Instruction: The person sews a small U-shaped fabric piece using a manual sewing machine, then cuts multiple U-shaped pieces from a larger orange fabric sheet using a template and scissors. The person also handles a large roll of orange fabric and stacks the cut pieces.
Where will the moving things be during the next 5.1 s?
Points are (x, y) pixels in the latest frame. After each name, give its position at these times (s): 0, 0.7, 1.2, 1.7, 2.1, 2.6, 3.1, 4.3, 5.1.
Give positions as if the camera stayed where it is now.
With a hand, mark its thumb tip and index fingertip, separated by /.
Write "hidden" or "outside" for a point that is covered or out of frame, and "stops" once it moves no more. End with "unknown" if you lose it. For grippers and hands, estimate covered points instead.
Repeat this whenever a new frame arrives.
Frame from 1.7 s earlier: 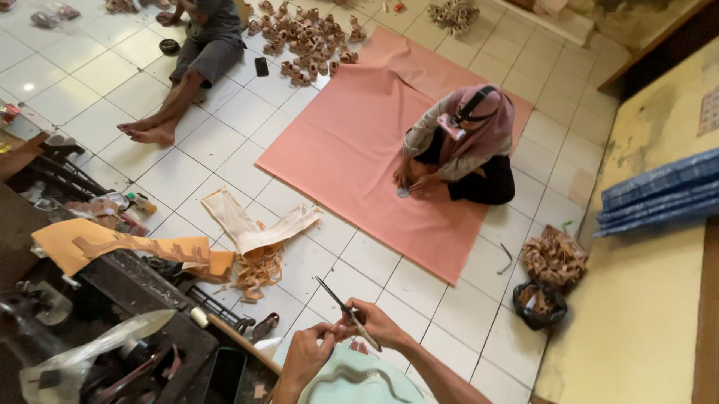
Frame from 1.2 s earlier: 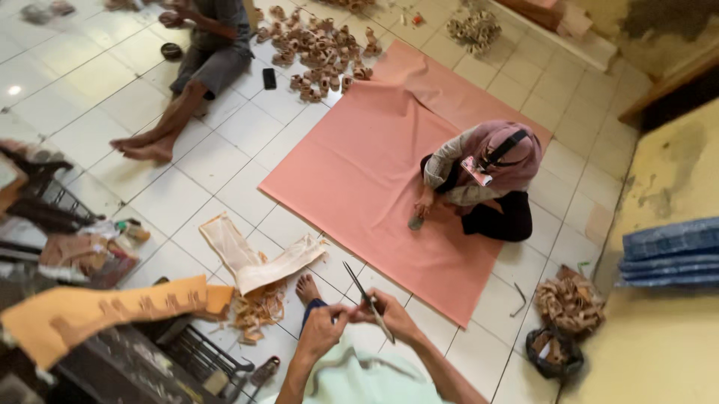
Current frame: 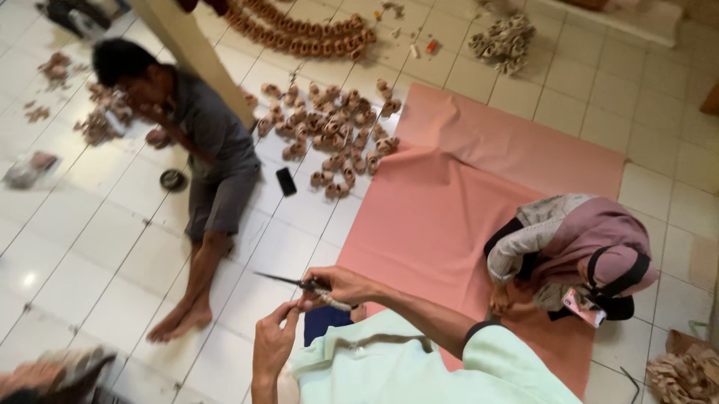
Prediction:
large metal scissors: (311, 287) (354, 110) (386, 50) outside outside outside outside stops
left hand: (297, 309)/(302, 303) (329, 105)/(333, 110) (365, 44)/(367, 50) outside outside outside outside outside outside
right hand: (310, 307)/(307, 294) (341, 116)/(345, 116) (377, 52)/(377, 54) outside outside outside outside outside outside

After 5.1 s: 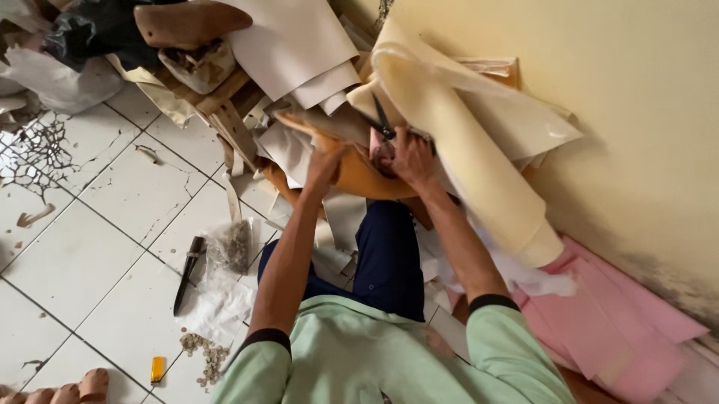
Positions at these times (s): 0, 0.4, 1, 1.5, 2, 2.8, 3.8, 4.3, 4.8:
large metal scissors: (386, 130) (406, 110) (415, 97) (452, 61) (415, 133) (417, 138) (347, 262) (332, 279) (318, 295)
folded orange fabric sheet: (357, 171) (378, 178) (365, 207) (359, 260) (355, 235) (262, 303) (274, 354) (249, 318) (225, 334)
cream-backed orange fabric offcut: hidden hidden (346, 131) (319, 135) (326, 121) (336, 126) (352, 159) (427, 228) (370, 217)
folded cream foam sheet: (466, 151) (477, 140) (495, 135) (528, 153) (462, 171) stops
left hand: (346, 144)/(345, 154) (364, 140)/(349, 148) (363, 214)/(362, 212) (313, 289)/(313, 282) (323, 277)/(320, 268) (212, 373)/(199, 360) (234, 295)/(227, 279) (156, 336)/(161, 332) (163, 344)/(177, 348)
right hand: (375, 152)/(398, 124) (396, 125)/(417, 103) (423, 109)/(429, 87) (454, 67)/(470, 45) (407, 138)/(439, 115) (411, 151)/(429, 129) (340, 261)/(336, 247) (531, 217)/(524, 194) (354, 295)/(346, 292)

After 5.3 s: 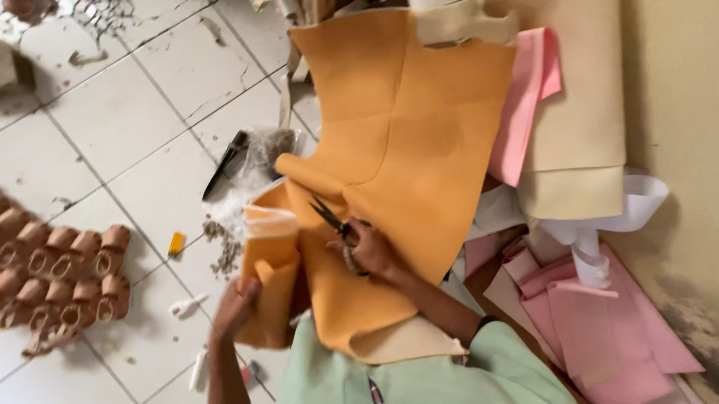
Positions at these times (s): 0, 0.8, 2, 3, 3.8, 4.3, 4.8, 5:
large metal scissors: (344, 230) hidden outside hidden hidden hidden hidden hidden
folded orange fabric sheet: (270, 281) (243, 374) outside hidden hidden hidden hidden hidden
cream-backed orange fabric offcut: (399, 168) (440, 223) (338, 376) hidden hidden hidden outside outside
left hand: (253, 278)/(256, 290) outside/(204, 391) unknown
right hand: (333, 240)/(341, 224) (385, 279)/(375, 268) outside unknown

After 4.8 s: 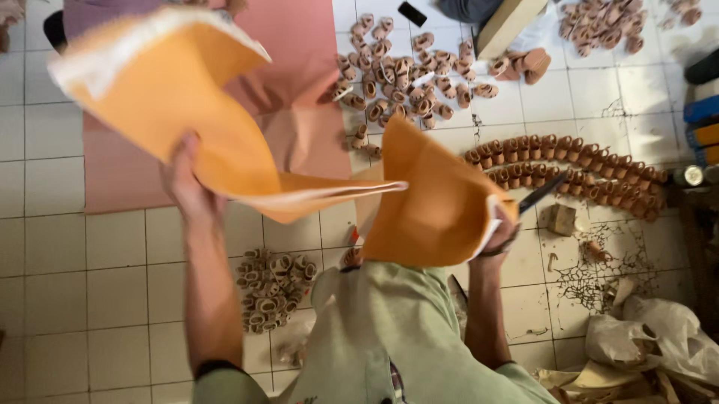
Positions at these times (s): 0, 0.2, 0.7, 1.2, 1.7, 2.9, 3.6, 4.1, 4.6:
large metal scissors: (521, 206) (547, 177) (516, 11) outside outside outside outside outside outside
folded orange fabric sheet: (185, 112) (204, 39) outside outside outside outside outside outside outside
cream-backed orange fabric offcut: (433, 202) (454, 169) (454, 44) outside outside outside outside outside outside
left hand: (189, 139)/(194, 118) (188, 50)/(192, 37) outside outside outside outside outside outside outside
right hand: (502, 208)/(485, 194) (521, 177)/(505, 161) (503, 27)/(495, 34) outside outside outside outside outside outside

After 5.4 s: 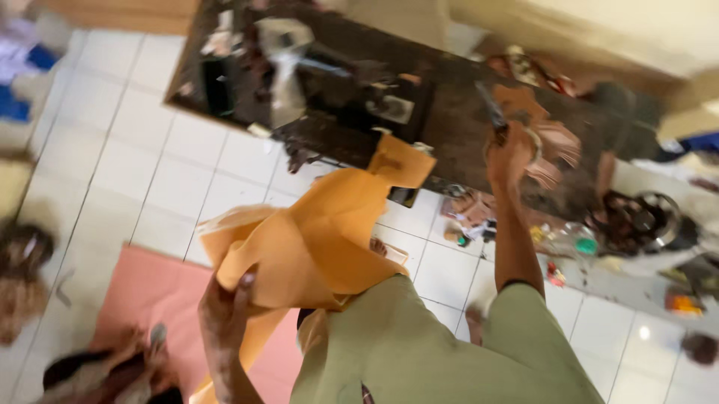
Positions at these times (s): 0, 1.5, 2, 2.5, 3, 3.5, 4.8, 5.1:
large metal scissors: (499, 126) outside outside outside outside outside outside (1, 129)
folded orange fabric sheet: (234, 249) outside outside outside (41, 170) (78, 90) (110, 158) (120, 147)
cream-backed orange fabric offcut: (320, 247) (70, 175) outside outside (48, 215) (90, 140) (49, 157) (100, 154)
brown U-shaped template: (517, 103) outside outside outside outside outside outside (6, 155)
brown U-shaped template: (521, 105) outside outside outside outside outside outside (16, 163)
left hand: (247, 273)/(237, 263) outside outside outside outside outside/(11, 85) (100, 79)/(129, 67) (89, 55)/(101, 52)
right hand: (495, 129)/(503, 123) outside outside outside outside outside outside outside

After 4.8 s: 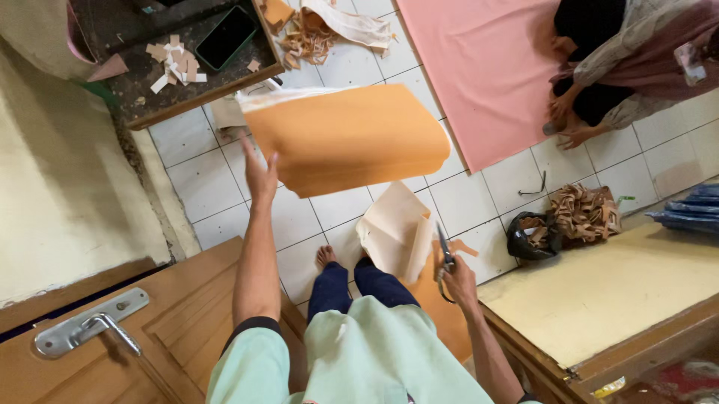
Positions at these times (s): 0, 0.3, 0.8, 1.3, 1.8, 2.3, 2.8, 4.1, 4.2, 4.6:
large metal scissors: (448, 260) (400, 251) (364, 226) (343, 192) (358, 176) (339, 180) (357, 185) (332, 177) (342, 169) (362, 166)
folded orange fabric sheet: (348, 137) (349, 182) (349, 182) (349, 179) (372, 165) stops
cream-backed orange fabric offcut: (410, 252) (380, 226) stops
brown U-shaped template: (458, 248) (417, 232) (362, 211) (337, 184) (364, 174) (337, 176) (321, 191) (311, 195) (319, 194) (341, 188)
brown U-shaped template: (461, 248) (420, 232) (366, 210) (339, 182) (365, 172) (338, 172) (324, 183) (328, 178) (337, 181) (355, 176)
left hand: (275, 150)/(242, 125) (295, 259)/(287, 261) (304, 251)/(301, 248) (333, 206)/(313, 201) (339, 204)/(332, 205) (343, 208)/(338, 207) (331, 196)/(318, 196) (307, 184)/(300, 183) (316, 182)/(306, 178) (345, 183)/(332, 183)
right hand: (440, 266)/(446, 261) (395, 260)/(400, 254) (365, 232)/(365, 224) (336, 193)/(334, 187) (354, 177)/(352, 171) (337, 184)/(336, 178) (353, 193)/(353, 184) (329, 182)/(329, 176) (339, 177)/(337, 171) (353, 169)/(358, 162)

